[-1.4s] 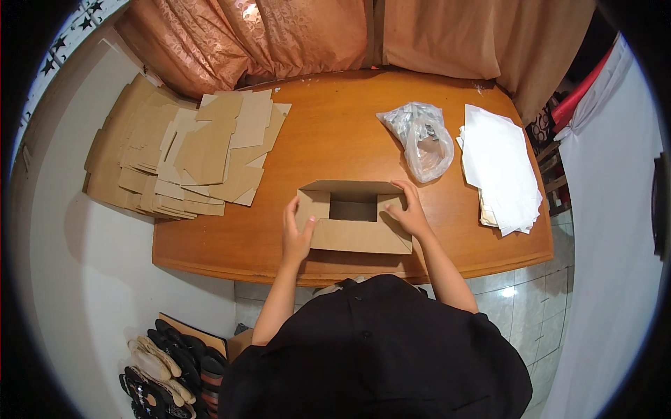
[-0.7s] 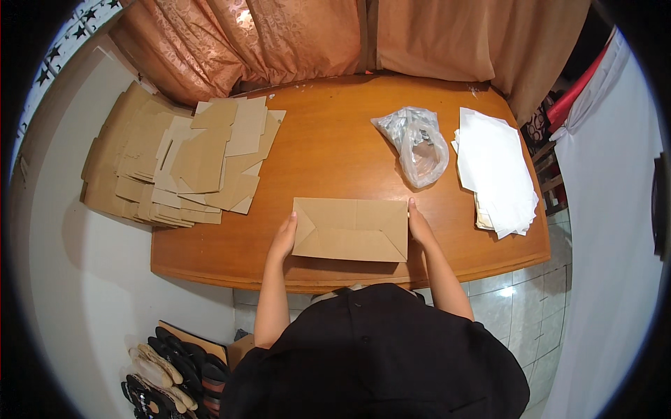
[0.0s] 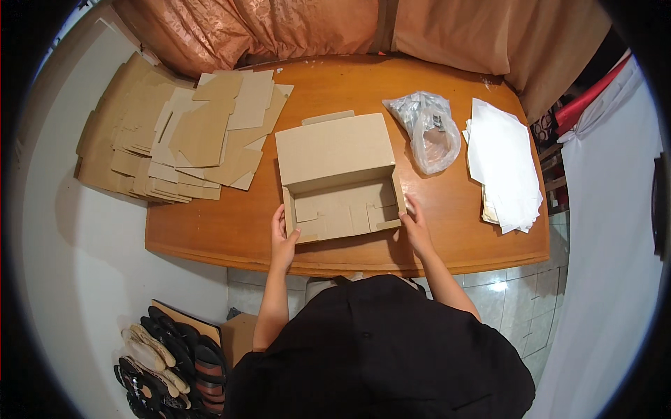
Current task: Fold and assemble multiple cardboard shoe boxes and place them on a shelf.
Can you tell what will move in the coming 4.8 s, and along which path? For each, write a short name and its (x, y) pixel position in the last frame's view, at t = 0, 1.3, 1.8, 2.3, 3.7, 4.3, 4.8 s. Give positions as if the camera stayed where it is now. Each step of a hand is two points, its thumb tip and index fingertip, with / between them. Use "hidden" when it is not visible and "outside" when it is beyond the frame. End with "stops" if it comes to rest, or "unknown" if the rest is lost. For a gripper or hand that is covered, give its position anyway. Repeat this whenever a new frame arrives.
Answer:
brown cardboard shoe box: (341, 189) (352, 176) (357, 173) stops
white tissue paper sheet: (505, 163) (505, 163) (489, 147) (461, 211) (360, 176) (361, 176) (359, 190)
left hand: (299, 226)/(286, 207) (354, 203)/(344, 193) (373, 185)/(370, 163) (418, 162)/(418, 159) (319, 114)/(315, 112) (375, 188)/(389, 173) (371, 209)/(385, 197)
right hand: (405, 212)/(409, 194) (445, 176)/(446, 174) (464, 176)/(466, 167) (486, 205)/(504, 174) (396, 150)/(407, 140) (397, 230)/(395, 199) (400, 235)/(391, 222)

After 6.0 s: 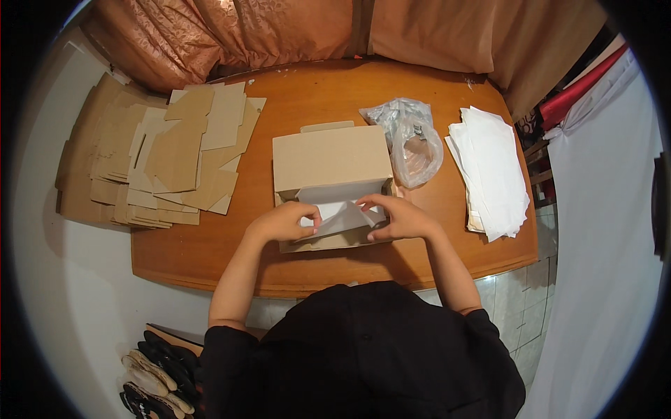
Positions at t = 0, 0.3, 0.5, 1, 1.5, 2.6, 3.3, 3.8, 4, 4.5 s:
brown cardboard shoe box: (333, 194) (333, 194) (333, 194) (333, 194) (333, 194) (338, 198) (335, 200) (332, 205) (334, 221) (336, 214)
white tissue paper sheet: (341, 211) (346, 217) (345, 216) (343, 219) (339, 220) (340, 224) (340, 224) (340, 224) (340, 224) hidden
left hand: (313, 230)/(315, 223) (318, 248)/(325, 237) (324, 244)/(324, 238) (328, 213)/(333, 199) (310, 228)/(311, 224) (294, 217)/(284, 199) (276, 189)/(266, 180) (261, 166)/(271, 156) (290, 224)/(274, 208) (305, 246)/(300, 230)
right hand: (370, 230)/(365, 207) (343, 209)/(341, 216) (337, 218)/(345, 231) (363, 210)/(358, 178) (368, 229)/(360, 223) (406, 157)/(412, 153) (377, 186)/(398, 164) (395, 159)/(416, 146) (379, 206)/(411, 175) (367, 248)/(380, 231)

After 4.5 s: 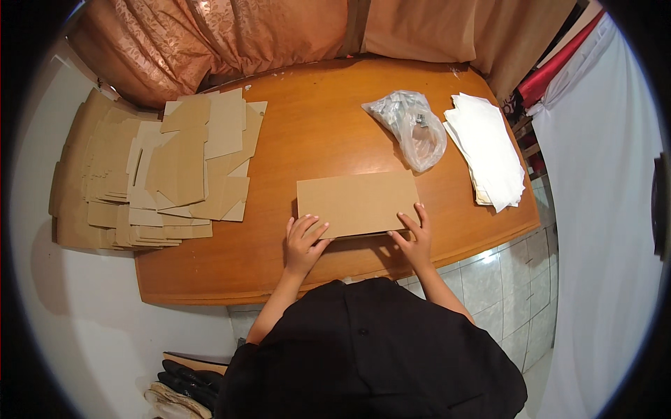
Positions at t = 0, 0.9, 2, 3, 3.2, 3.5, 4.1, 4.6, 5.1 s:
brown cardboard shoe box: (358, 204) (347, 201) (322, 379) hidden hidden hidden hidden hidden hidden
left hand: (331, 240)/(325, 225) (306, 219)/(305, 213) (337, 407)/(312, 397) unknown
right hand: (391, 233)/(401, 215) (398, 205)/(404, 188) (393, 389)/(379, 370) unknown

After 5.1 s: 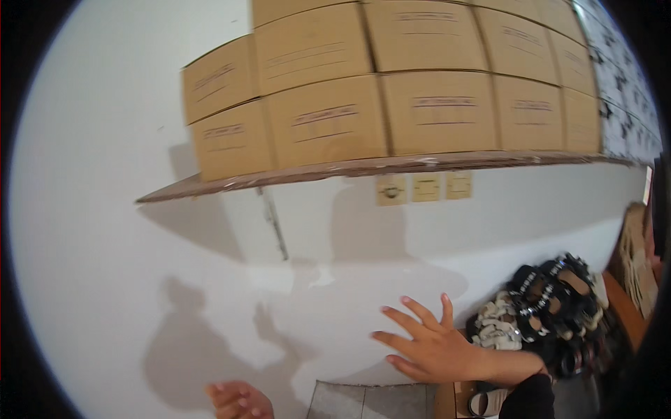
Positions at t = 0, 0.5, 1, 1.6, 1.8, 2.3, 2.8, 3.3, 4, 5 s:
left hand: (240, 391)/(225, 376) (443, 379)/(442, 369) (610, 369)/(613, 362) unknown
right hand: (394, 356)/(385, 337) (544, 387)/(545, 383) unknown

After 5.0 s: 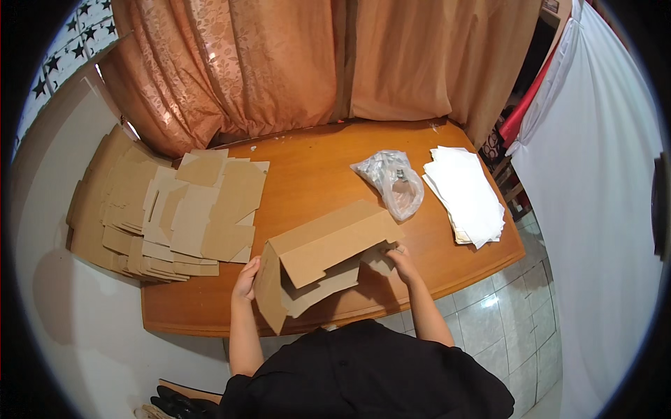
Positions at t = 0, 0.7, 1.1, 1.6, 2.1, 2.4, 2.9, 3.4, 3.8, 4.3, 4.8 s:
brown cardboard shoe box: (325, 262) (309, 264) (309, 272) (315, 268) (328, 281) (325, 259) (312, 253) (328, 261) (318, 266) stops
left hand: (260, 257)/(266, 260) (244, 236)/(253, 237) (250, 248)/(266, 246) (234, 224)/(252, 222) (260, 245)/(269, 255) (261, 253)/(270, 258) (272, 266)/(283, 267) (269, 260)/(276, 259) (246, 253)/(250, 250) (293, 255)/(289, 242) (294, 280)/(284, 276)
right hand: (386, 253)/(383, 243) (379, 277)/(370, 260) (354, 262)/(347, 268) (381, 211)/(370, 212) (376, 235)/(365, 242) (377, 242)/(369, 246) (373, 239)/(363, 240) (378, 247)/(369, 249) (374, 245)/(370, 240) (370, 259)/(364, 234) (384, 254)/(375, 236)

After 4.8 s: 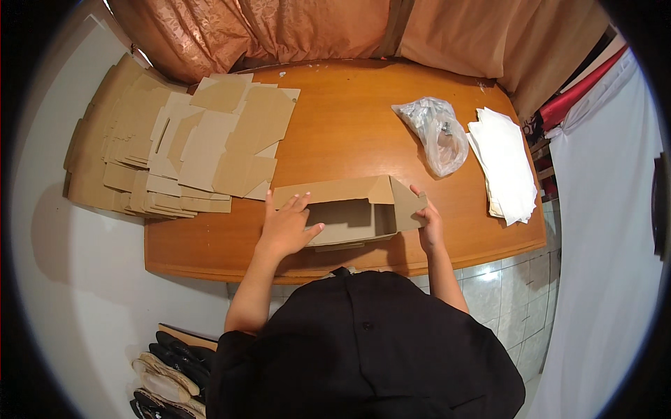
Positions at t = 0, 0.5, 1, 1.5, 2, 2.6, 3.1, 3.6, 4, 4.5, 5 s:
brown cardboard shoe box: (344, 212) (335, 215) (331, 217) (327, 216) (336, 217) (337, 219) (340, 216) (341, 215) (340, 215) (339, 213) (337, 167)
left hand: (318, 226)/(306, 220) (301, 232)/(296, 223) (311, 236)/(307, 218) (269, 205)/(266, 191) (294, 211)/(276, 188) (305, 215)/(273, 190) (307, 214)/(273, 188) (302, 235)/(279, 202) (298, 231)/(279, 201) (291, 222)/(279, 206) (252, 202)/(264, 204)
right hand: (420, 211)/(412, 188) (416, 207)/(400, 195) (376, 222)/(384, 190) (376, 212)/(386, 186) (376, 212)/(387, 184) (379, 215)/(391, 183) (379, 208)/(395, 178) (385, 228)/(399, 196) (387, 224)/(399, 199) (390, 214)/(400, 196) (437, 180)/(415, 189)

